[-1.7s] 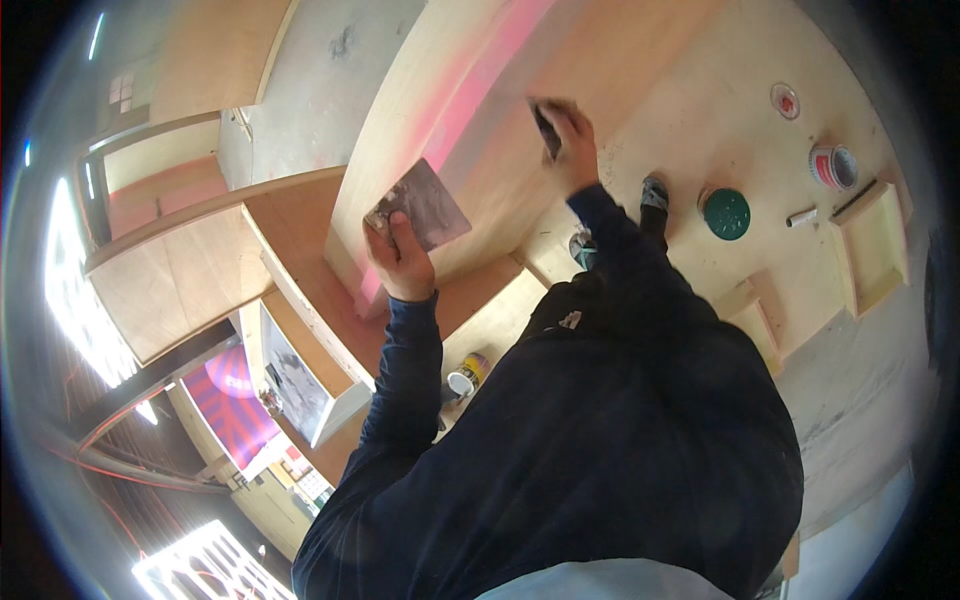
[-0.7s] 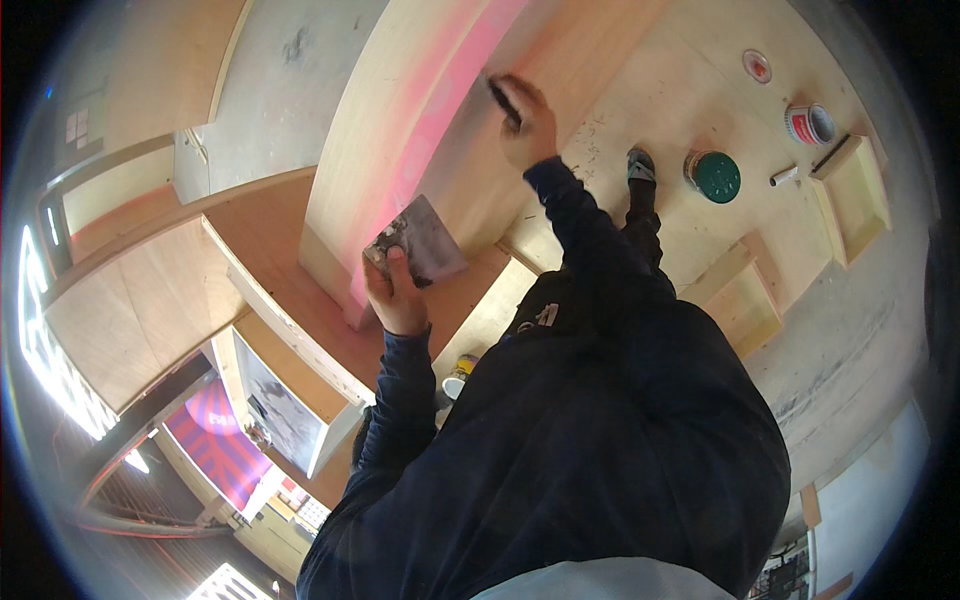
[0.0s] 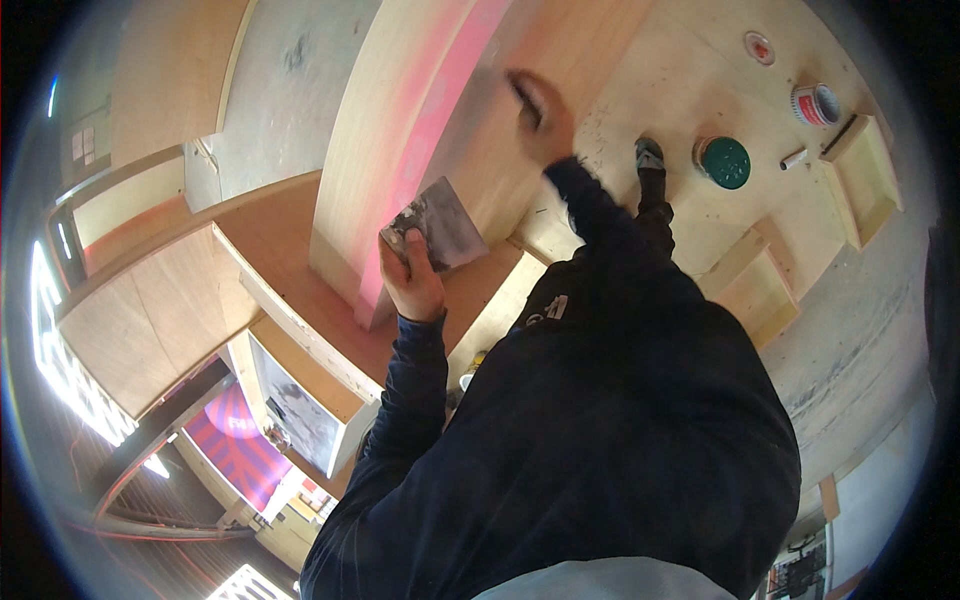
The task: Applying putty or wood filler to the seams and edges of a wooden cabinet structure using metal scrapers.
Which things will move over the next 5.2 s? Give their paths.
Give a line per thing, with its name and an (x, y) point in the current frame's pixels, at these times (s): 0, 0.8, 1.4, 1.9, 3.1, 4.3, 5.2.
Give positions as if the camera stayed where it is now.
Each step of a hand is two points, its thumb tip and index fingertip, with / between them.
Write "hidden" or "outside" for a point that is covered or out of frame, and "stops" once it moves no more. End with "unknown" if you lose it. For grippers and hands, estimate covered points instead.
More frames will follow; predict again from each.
putty-caked metal scraper: (437, 226) (430, 245) (426, 256) (421, 253) (422, 225) (460, 228) (709, 24)
square metal scraper: (525, 100) (483, 114) (501, 86) (486, 124) (523, 152) (514, 145) (730, 22)
left hand: (409, 235)/(410, 223) (404, 250)/(405, 239) (400, 262)/(402, 247) (394, 260)/(393, 245) (391, 241)/(393, 226) (431, 242)/(429, 225) (683, 14)/(685, 3)
right hand: (529, 106)/(515, 76) (484, 136)/(478, 106) (509, 105)/(496, 69) (478, 150)/(472, 117) (524, 162)/(512, 135) (524, 151)/(506, 127) (787, 100)/(780, 71)

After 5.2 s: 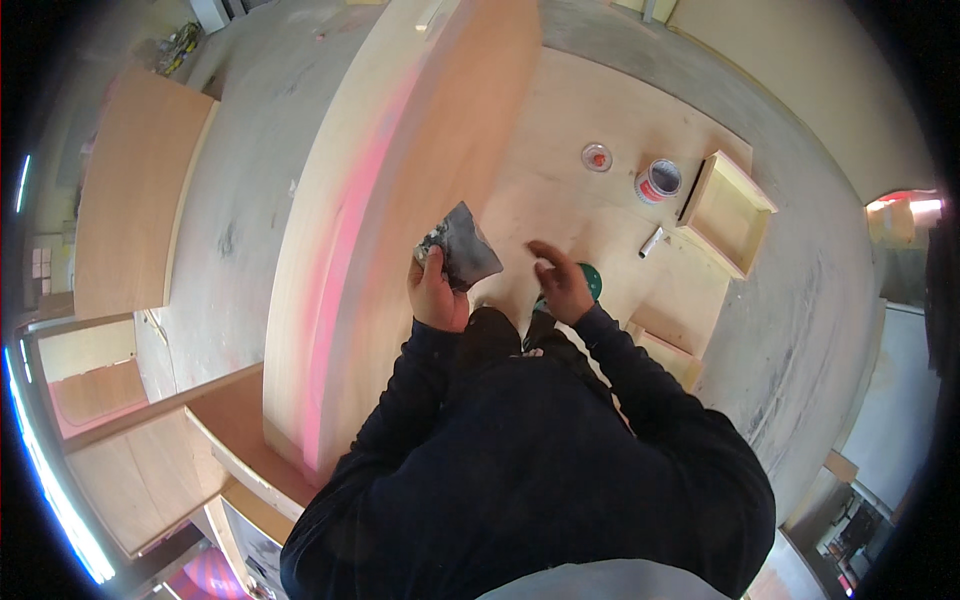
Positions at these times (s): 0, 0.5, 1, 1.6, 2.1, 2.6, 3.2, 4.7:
putty-caked metal scraper: (461, 247) (505, 176) (486, 161) (440, 141) (493, 108) (533, 100) (502, 16) outside
square metal scraper: (469, 242) (545, 157) (512, 230) (642, 355) (630, 382) (682, 272) (659, 201) (571, 51)
left hand: (439, 252)/(442, 239) (482, 176)/(485, 165) (465, 162)/(465, 155) (421, 135)/(423, 131) (478, 102)/(477, 93) (517, 91)/(520, 87) (485, 10)/(487, 7) outside
right hand: (536, 266)/(530, 244) (563, 170)/(570, 145) (530, 227)/(521, 203) (653, 346)/(655, 347) (646, 378)/(647, 382) (694, 271)/(699, 270) (673, 197)/(678, 195) (585, 46)/(583, 48)

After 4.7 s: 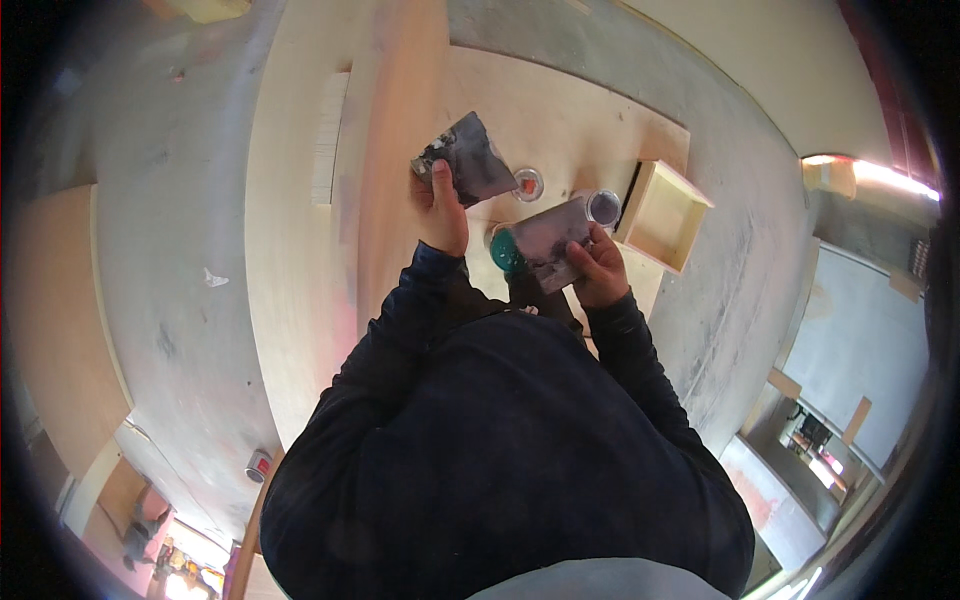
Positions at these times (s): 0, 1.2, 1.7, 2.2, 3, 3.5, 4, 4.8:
putty-caked metal scraper: (466, 160) (635, 166) (625, 168) (616, 173) (603, 132) (590, 121) (623, 151) (623, 159)
square metal scraper: (552, 243) (705, 179) (613, 223) (637, 214) (642, 210) (630, 189) (648, 202) (676, 186)
left hand: (430, 165)/(434, 152) (613, 168)/(610, 158) (595, 160)/(592, 151) (595, 172)/(591, 164) (578, 171)/(557, 139) (572, 158)/(558, 133) (605, 176)/(597, 161) (607, 162)/(602, 155)
right hand: (574, 248)/(566, 228) (705, 200)/(709, 178) (627, 226)/(625, 204) (659, 211)/(649, 195) (664, 204)/(656, 191) (641, 186)/(637, 173) (672, 193)/(661, 181) (677, 194)/(683, 171)

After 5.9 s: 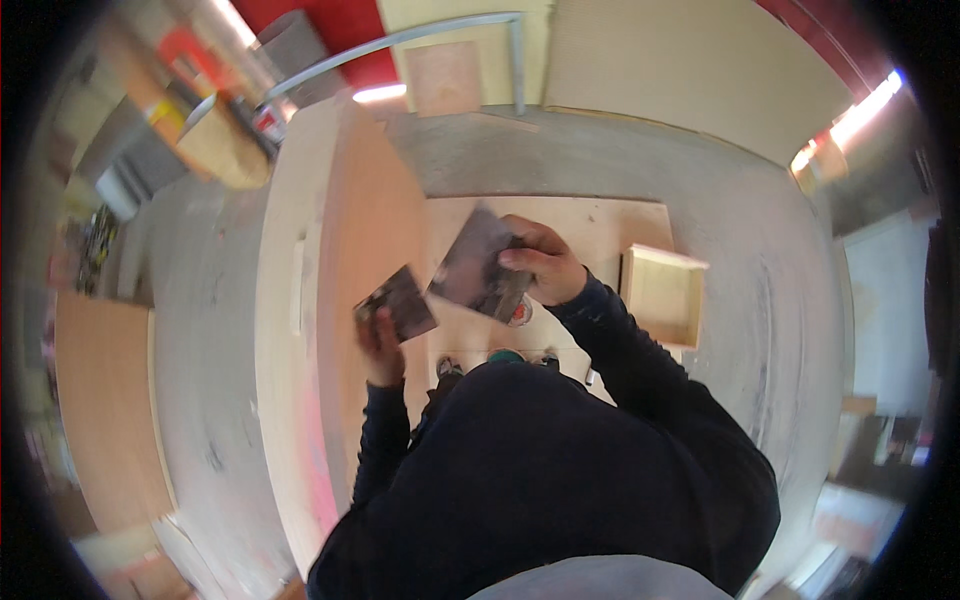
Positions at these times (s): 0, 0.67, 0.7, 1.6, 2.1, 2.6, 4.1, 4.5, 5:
putty-caked metal scraper: (396, 306) (474, 281) (483, 280) (521, 316) (449, 330) (463, 355) (503, 397) (470, 376) (442, 322)
square metal scraper: (482, 264) (706, 363) (708, 364) (549, 311) (463, 336) (471, 365) (503, 399) (471, 379) (445, 323)
yellow pail with green lid: (506, 357) (506, 357) (506, 357) (506, 357) (506, 357) (506, 357) (496, 361) (468, 334) (454, 321)
round can lid with red paste: (519, 313) (519, 313) (519, 313) (519, 313) (519, 313) (519, 313) (522, 320) (608, 336) (664, 354)
left hand: (383, 313)/(379, 298) (448, 270)/(451, 264) (460, 268)/(462, 263) (507, 312)/(513, 312) (449, 330)/(439, 328) (459, 357)/(460, 368) (503, 392)/(503, 393) (469, 364)/(461, 365) (429, 314)/(434, 316)
right hand: (511, 251)/(494, 235) (704, 364)/(714, 367) (705, 367)/(715, 369) (568, 321)/(559, 315) (521, 351)/(514, 355) (548, 353)/(549, 354) (540, 321)/(545, 316) (624, 347)/(628, 345) (679, 364)/(680, 367)

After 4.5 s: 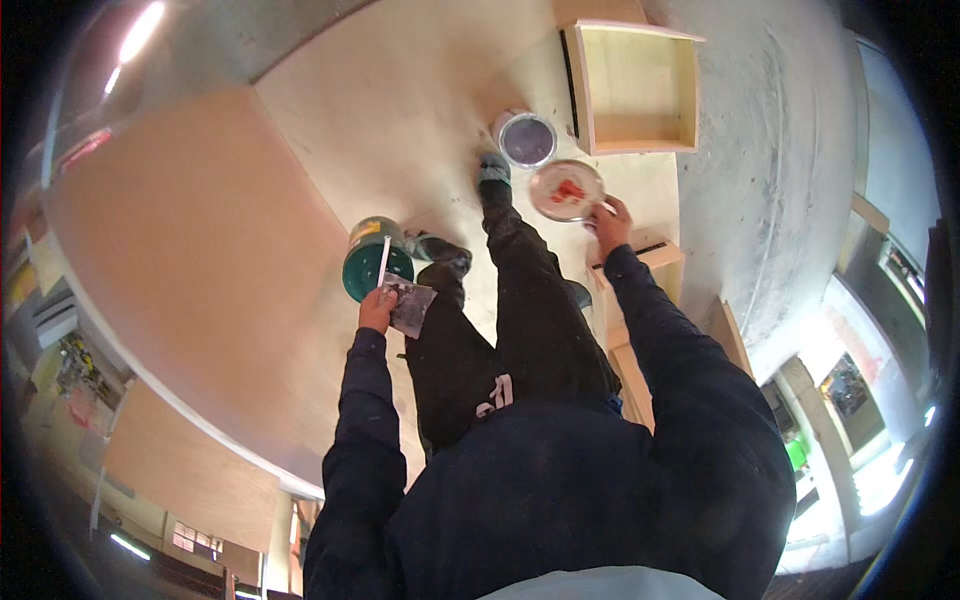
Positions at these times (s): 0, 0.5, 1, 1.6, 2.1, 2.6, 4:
putty-caked metal scraper: (405, 303) (344, 251) (323, 255) (327, 282) (340, 295) (318, 169) (285, 10)
square metal scraper: (408, 306) (347, 251) (324, 254) (328, 281) (340, 295) (318, 169) (285, 8)
yellow pail with green lid: (377, 261) (357, 246) (352, 251) (355, 267) (382, 270) (360, 132) (278, 31)
round can lid with red paste: (567, 190) (654, 232) (664, 137) (624, 35) outside hidden (148, 84)
left hand: (397, 294)/(390, 291) (324, 256)/(332, 247) (311, 265)/(321, 254) (317, 295)/(325, 280) (342, 310)/(347, 295) (326, 180)/(327, 164) (285, 21)/(293, 11)
right hand: (594, 206)/(600, 197) (678, 251)/(679, 247) (697, 165)/(695, 161) (661, 35)/(656, 39) outside unknown

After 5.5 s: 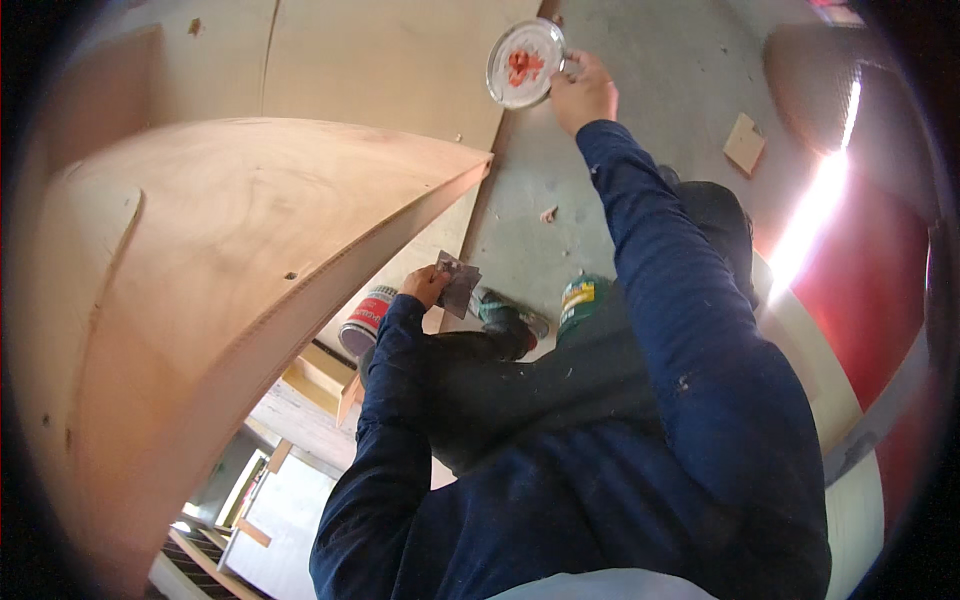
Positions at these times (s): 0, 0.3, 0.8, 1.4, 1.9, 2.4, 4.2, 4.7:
putty-caked metal scraper: (454, 283) (434, 242) (395, 266) (315, 313) (351, 328) (359, 289) (379, 291) (381, 291)
square metal scraper: (458, 285) (437, 243) (398, 266) (320, 309) (351, 324) (358, 287) (378, 288) (380, 288)
round can lid with red paste: (525, 63) (505, 82) (494, 78) (490, 107) stops
left hand: (446, 273)/(436, 279) (427, 234)/(417, 236) (381, 268)/(378, 272) (308, 329)/(312, 312) (364, 327)/(356, 319) (444, 524)/(433, 501) unknown
right hand: (553, 73)/(568, 60) (528, 83)/(538, 74) (521, 69)/(526, 77) (422, 278)/(412, 261) (367, 317)/(350, 321) (369, 295)/(352, 269) (387, 276)/(377, 267) (388, 276)/(377, 265)

